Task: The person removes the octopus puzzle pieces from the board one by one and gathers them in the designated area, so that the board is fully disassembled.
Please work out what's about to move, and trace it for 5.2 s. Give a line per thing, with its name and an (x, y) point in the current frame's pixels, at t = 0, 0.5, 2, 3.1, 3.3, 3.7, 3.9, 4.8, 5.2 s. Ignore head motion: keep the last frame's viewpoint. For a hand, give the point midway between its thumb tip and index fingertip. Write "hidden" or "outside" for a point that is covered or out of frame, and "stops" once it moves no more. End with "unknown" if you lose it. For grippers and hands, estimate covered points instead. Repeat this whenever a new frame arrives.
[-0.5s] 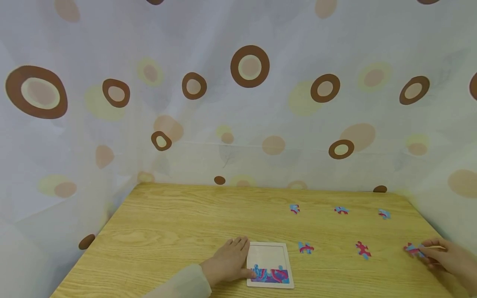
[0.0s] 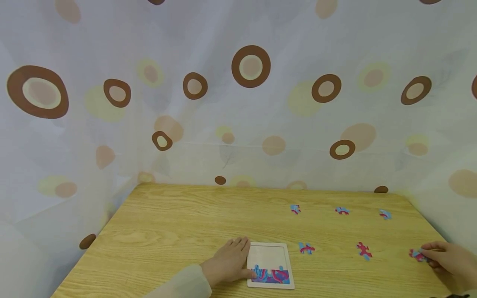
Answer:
blue and purple corner puzzle piece: (259, 275) (259, 275) (256, 273) (257, 274) (257, 274) (258, 272) (259, 272) (300, 290) hidden
right hand: (420, 247) (401, 229) (262, 266) (263, 263) (262, 264) (262, 261) (262, 261) (303, 275) (321, 292)

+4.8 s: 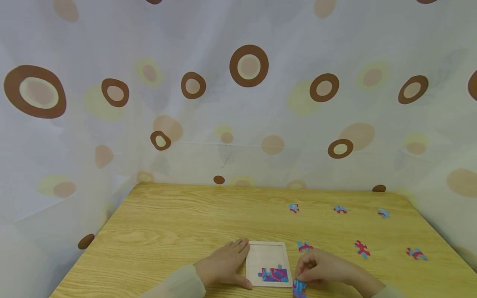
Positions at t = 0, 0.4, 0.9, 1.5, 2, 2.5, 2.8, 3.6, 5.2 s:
purple, blue and red edge puzzle piece: (268, 275) (268, 275) (268, 275) (268, 275) (267, 275) (268, 275) (268, 275) (269, 274) (372, 295)
right hand: (302, 273) (319, 290) (322, 293) (294, 266) (276, 265) (276, 266) (277, 265) (276, 262) (381, 284)

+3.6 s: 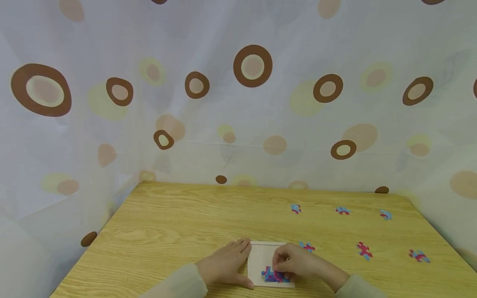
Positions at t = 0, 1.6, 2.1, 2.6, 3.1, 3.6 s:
purple, blue and red edge puzzle piece: (271, 274) (374, 297) hidden hidden hidden hidden
right hand: (278, 263) (384, 286) outside (370, 269) (312, 254) unknown

